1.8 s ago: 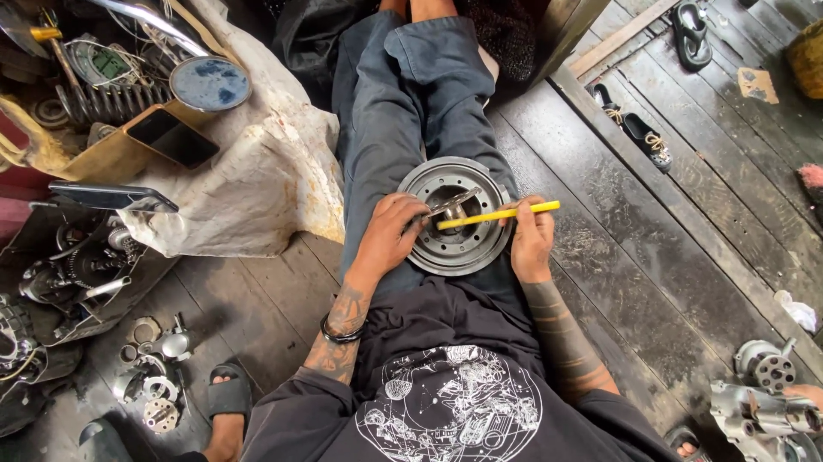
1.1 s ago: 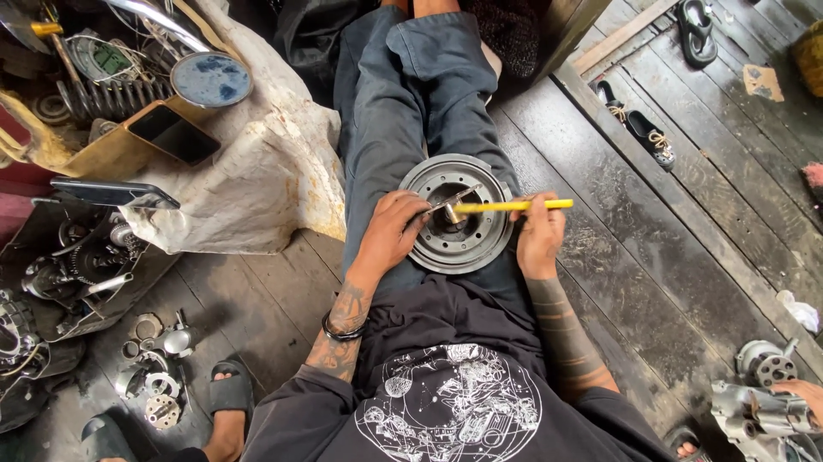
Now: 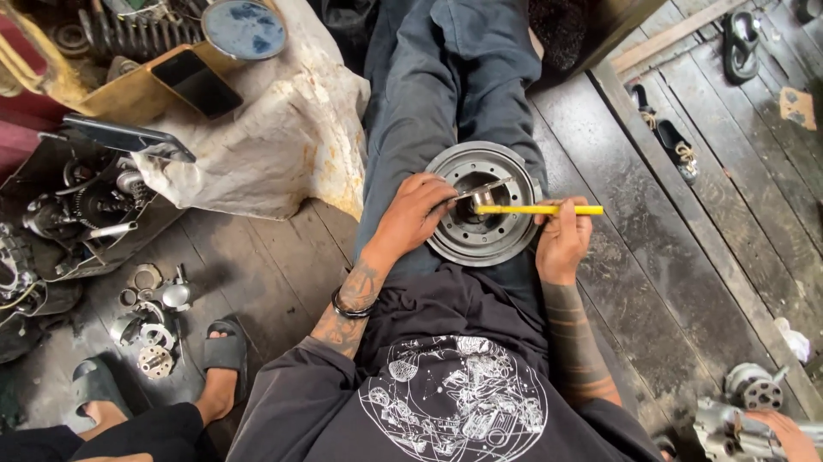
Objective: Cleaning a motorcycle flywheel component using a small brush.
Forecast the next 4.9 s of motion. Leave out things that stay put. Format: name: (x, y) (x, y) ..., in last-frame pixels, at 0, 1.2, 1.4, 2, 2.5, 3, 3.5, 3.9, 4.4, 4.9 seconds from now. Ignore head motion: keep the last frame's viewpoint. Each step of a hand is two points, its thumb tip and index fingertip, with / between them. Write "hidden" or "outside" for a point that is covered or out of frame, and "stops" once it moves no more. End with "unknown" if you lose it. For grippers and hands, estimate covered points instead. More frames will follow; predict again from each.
yellow-handled small brush: (538, 209) (543, 208) (555, 201) (547, 236) (537, 251) (524, 256) (501, 248) (496, 242) (496, 231) (493, 229)
right hand: (573, 199)/(560, 206) (576, 203)/(565, 206) (583, 201)/(575, 203) (559, 239)/(561, 235) (555, 270)/(548, 256) (535, 276)/(530, 259) (504, 271)/(506, 252) (507, 260)/(502, 250) (501, 251)/(499, 238) (498, 246)/(502, 238)

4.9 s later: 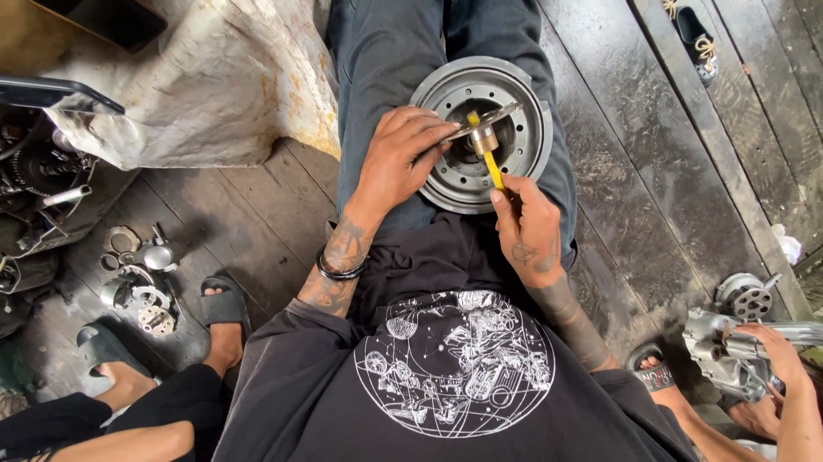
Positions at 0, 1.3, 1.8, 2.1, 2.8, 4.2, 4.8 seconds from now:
yellow-handled small brush: (492, 169) (589, 155) (585, 133) (592, 125) stops
perforated metal disc with cylindrical hub: (480, 126) (473, 141) (479, 139) (406, 100) (464, 103) (458, 113) (458, 113)
left hand: (447, 141)/(457, 125) (463, 175)/(467, 139) (469, 147)/(486, 128) (384, 124)/(397, 105) (459, 122)/(484, 105) unknown
right hand: (499, 190)/(502, 179) (592, 177)/(579, 160) (579, 149)/(577, 128) (585, 143)/(582, 124) stops

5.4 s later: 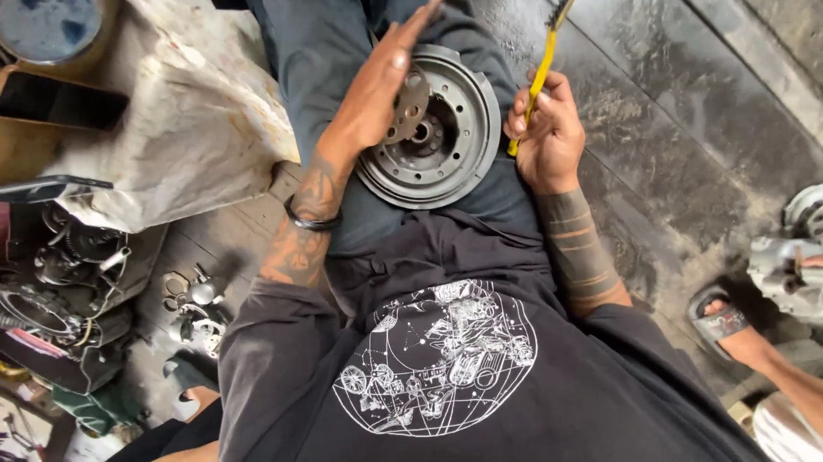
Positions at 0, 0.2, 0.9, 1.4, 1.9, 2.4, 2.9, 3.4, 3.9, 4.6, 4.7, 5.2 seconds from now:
perforated metal disc with cylindrical hub: (399, 107) (405, 112) (364, 96) (384, 87) (389, 97) (393, 107) (402, 109) (404, 107) (376, 84) (405, 112) stops
left hand: (409, 71)/(437, 10) (445, 137)/(433, 52) (377, 101)/(381, 45) (387, 89)/(397, 38) (403, 104)/(409, 51) (415, 136)/(415, 55) (430, 126)/(435, 67) (422, 114)/(429, 71) (375, 91)/(395, 34) (438, 132)/(436, 56) (435, 137)/(428, 46) (444, 108)/(433, 33)

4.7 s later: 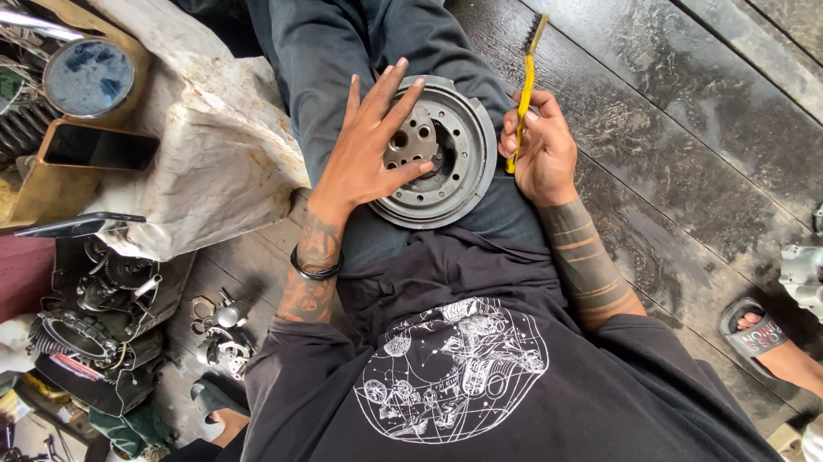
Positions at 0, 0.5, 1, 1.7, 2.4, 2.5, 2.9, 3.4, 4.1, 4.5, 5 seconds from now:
yellow-handled small brush: (526, 92) (526, 92) (531, 95) (506, 135) (481, 118) (456, 148) (449, 155) (453, 135) (448, 160) (445, 160) (439, 169)
left hand: (433, 161)/(422, 78) (440, 133)/(425, 66) (447, 152)/(448, 104) (419, 197)/(405, 154) (408, 183)/(360, 142) stops
right hand: (526, 116)/(520, 100) (528, 114)/(521, 98) (529, 115)/(523, 97) (513, 147)/(506, 133) (458, 120)/(480, 124) (435, 148)/(457, 146) (429, 152)/(451, 149) (428, 144)/(449, 143) (426, 157)/(442, 155) (429, 160)/(442, 159) (424, 162)/(443, 162)

